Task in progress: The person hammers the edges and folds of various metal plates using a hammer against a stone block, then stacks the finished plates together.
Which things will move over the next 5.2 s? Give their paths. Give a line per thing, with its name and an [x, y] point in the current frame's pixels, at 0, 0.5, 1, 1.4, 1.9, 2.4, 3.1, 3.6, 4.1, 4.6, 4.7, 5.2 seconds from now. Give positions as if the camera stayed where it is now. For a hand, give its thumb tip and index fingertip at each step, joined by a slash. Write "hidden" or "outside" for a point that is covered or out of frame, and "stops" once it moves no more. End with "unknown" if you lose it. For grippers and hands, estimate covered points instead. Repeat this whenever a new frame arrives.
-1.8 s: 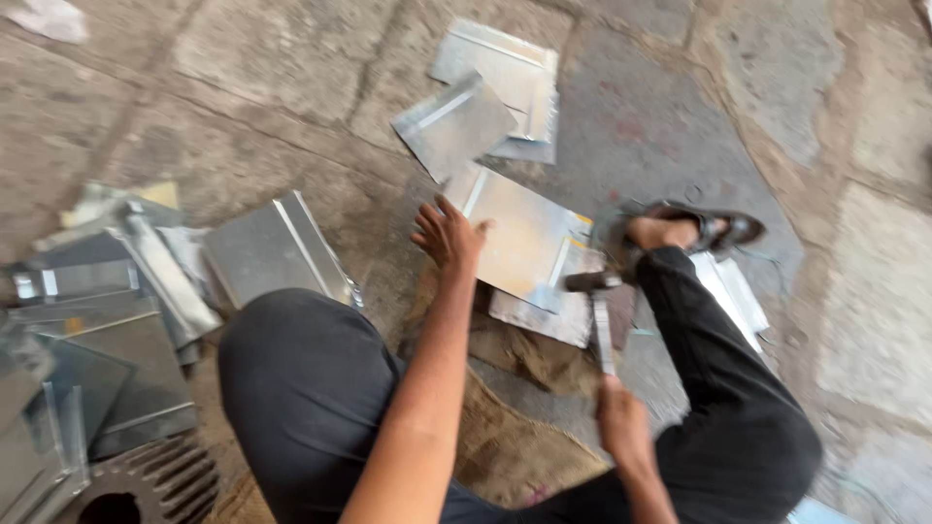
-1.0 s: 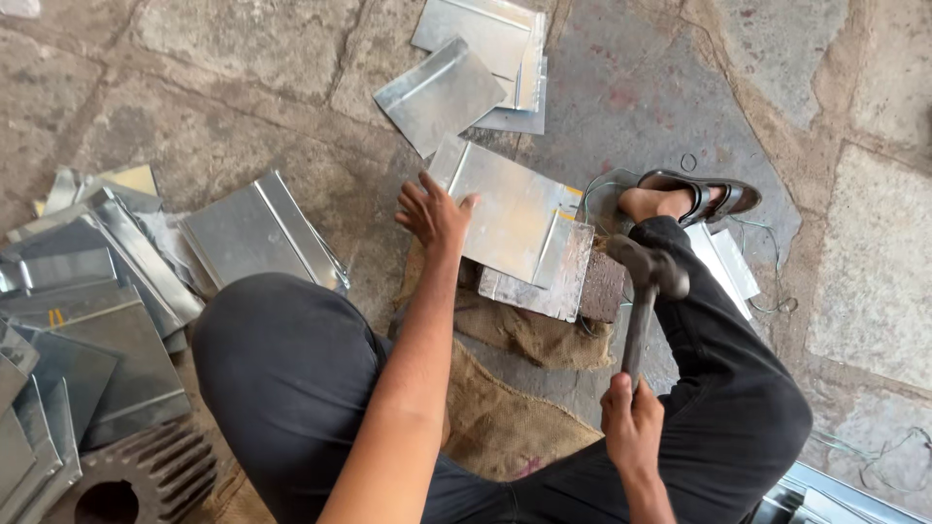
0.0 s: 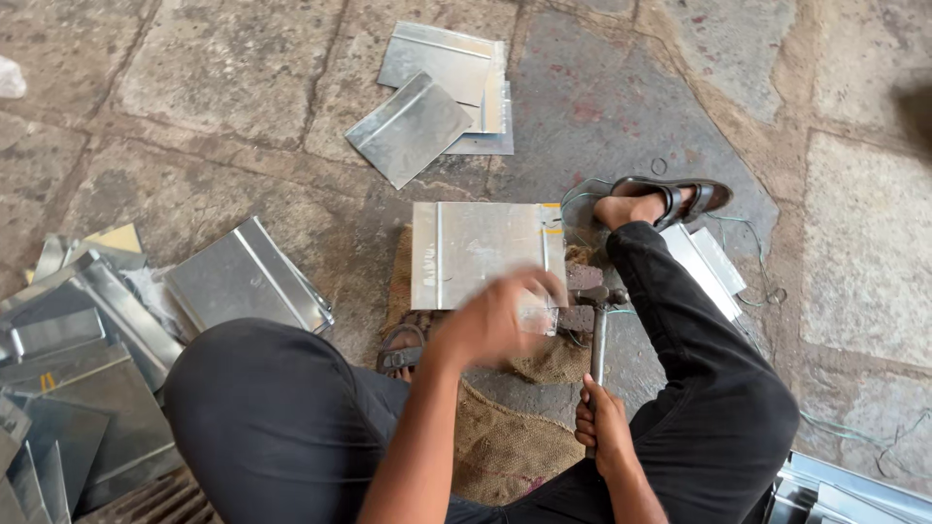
ball-peen hammer: [599, 335] [602, 336] [611, 338] [599, 332] [598, 333] [584, 315] [571, 325] [625, 308] [542, 327] [711, 444] [557, 333] [677, 384]
folded metal plate with yellow marks: [488, 255] [488, 255] [488, 255] [488, 255] [492, 249] [461, 243] [466, 252] [473, 254] stops
left hand: [533, 337]/[542, 306] [525, 339]/[528, 314] [525, 325]/[524, 306] [637, 365]/[653, 357] [517, 261]/[508, 227] [492, 259]/[490, 236] [497, 263]/[490, 232] [490, 253]/[490, 224] [478, 255]/[497, 224] stops
right hand: [586, 379]/[587, 399] [590, 378]/[591, 399] [590, 378]/[593, 399] [591, 375]/[591, 398] [581, 377]/[586, 375] [572, 364]/[588, 346] [570, 370]/[576, 351] [595, 381]/[604, 356] [571, 370]/[572, 356] [595, 388]/[588, 386] [569, 378]/[568, 385] [595, 383]/[583, 373]

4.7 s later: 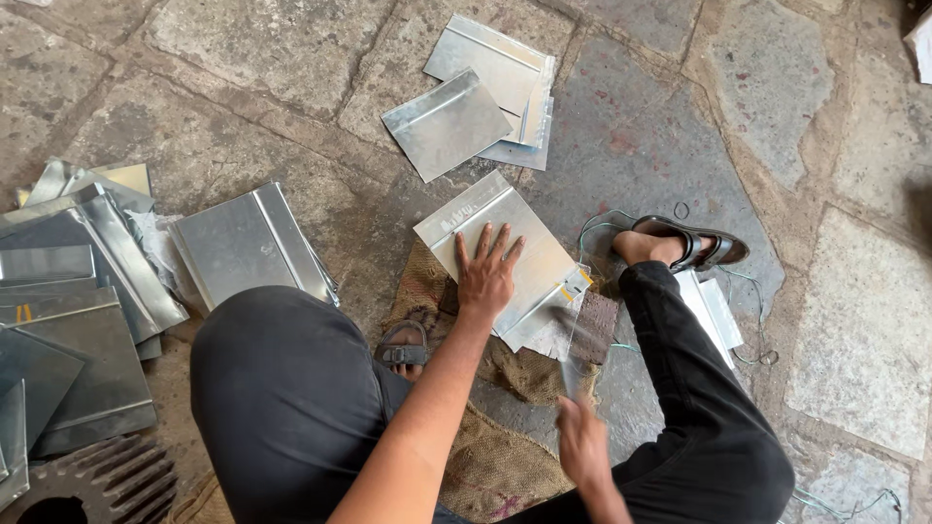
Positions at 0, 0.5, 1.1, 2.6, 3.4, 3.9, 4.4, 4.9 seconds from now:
ball-peen hammer: [568, 357] [694, 427] [741, 477] [578, 332] [688, 316] [585, 322] [673, 371] [845, 446]
right hand: [575, 404]/[571, 411] [611, 414]/[597, 402] [669, 439]/[638, 408] [589, 388]/[584, 417] [675, 398]/[646, 409] [603, 384]/[589, 397] [622, 391]/[614, 388] [747, 427]/[705, 402]

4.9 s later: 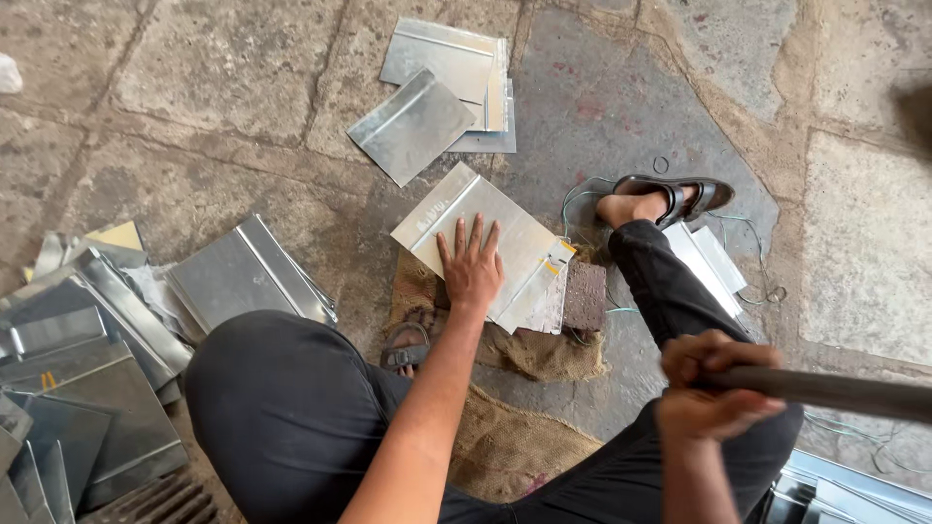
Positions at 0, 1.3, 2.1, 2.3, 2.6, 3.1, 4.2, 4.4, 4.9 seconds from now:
ball-peen hammer: [830, 390] [612, 280] [705, 331] [577, 299] [657, 316] [607, 318] [571, 307] [554, 313] [567, 305]
folded metal plate with yellow marks: [482, 246] [481, 246] [480, 243] [477, 239] [483, 238] [478, 238] [482, 229] [480, 224] [481, 235]
right hand: [730, 384]/[690, 364] [612, 335]/[600, 359] [642, 373]/[613, 379] [590, 352]/[582, 378] [621, 373]/[600, 392] [596, 371]/[586, 396] [586, 363]/[587, 390] [582, 365]/[583, 389] [589, 353]/[585, 375]

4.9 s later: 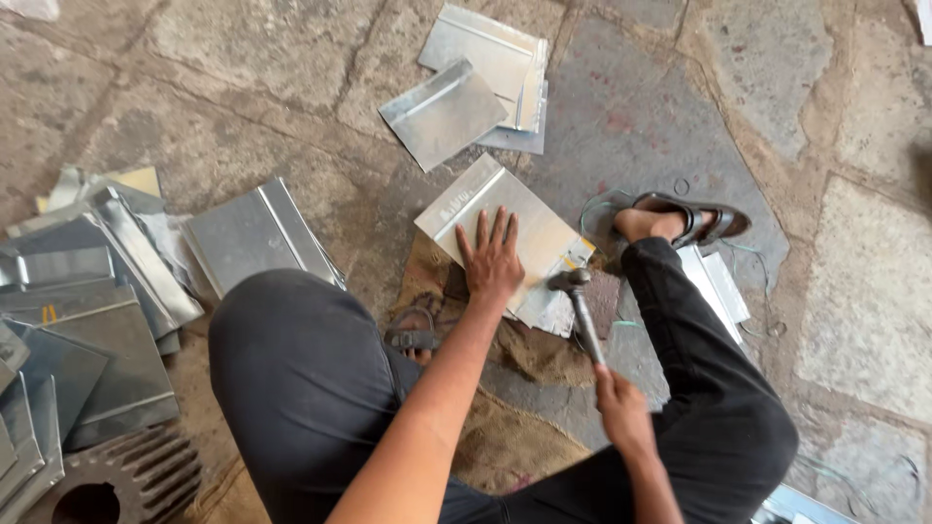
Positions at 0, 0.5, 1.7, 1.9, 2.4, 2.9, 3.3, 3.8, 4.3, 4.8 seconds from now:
ball-peen hammer: [582, 317] [615, 332] [636, 340] [637, 336] [744, 353] [673, 277] [658, 262] [614, 268] [623, 270] [590, 266]
folded metal plate with yellow marks: [504, 239] [505, 238] [536, 305] [531, 305] [538, 303] [537, 303] [541, 299] stops
left hand: [507, 249]/[512, 212] [509, 243]/[509, 207] [519, 397]/[538, 362] [539, 350]/[539, 310] [546, 294]/[524, 260] [542, 295]/[523, 263] [542, 296]/[527, 263] [545, 299]/[534, 267] stops
right hand: [599, 368]/[593, 389] [602, 373]/[596, 397] [639, 375]/[612, 396] [635, 376]/[611, 396] [681, 394]/[646, 386] [630, 333]/[609, 353] [630, 333]/[609, 349] [604, 330]/[591, 351] [602, 318]/[588, 339] [589, 310]/[580, 338]

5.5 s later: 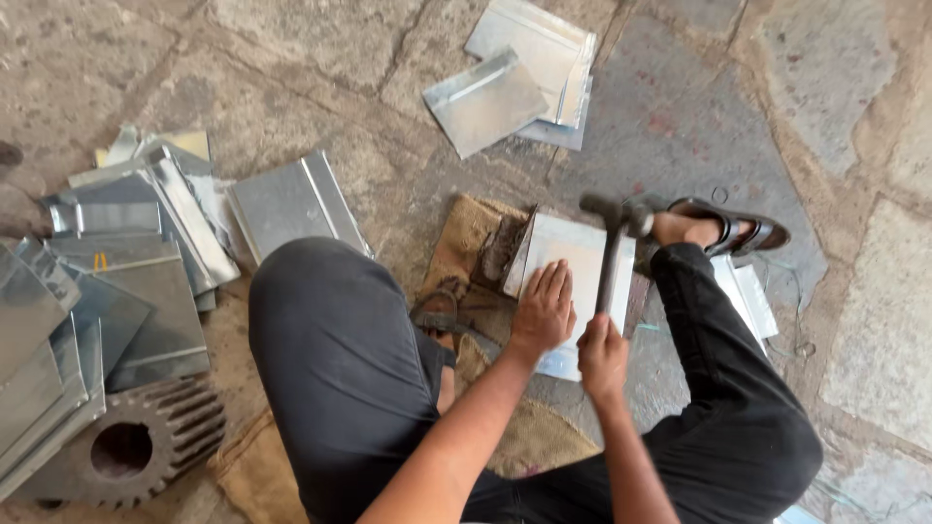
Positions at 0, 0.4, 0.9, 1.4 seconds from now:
ball-peen hammer: [610, 259] [666, 269] [655, 266] [626, 301]
folded metal plate with yellow marks: [574, 295] [544, 273] [532, 289] [531, 284]
left hand: [571, 303]/[565, 270] [532, 272]/[532, 243] [534, 279]/[527, 259] [542, 280]/[524, 258]
right hand: [600, 312]/[593, 329] [639, 330]/[620, 342] [639, 330]/[614, 354] [605, 350]/[602, 373]

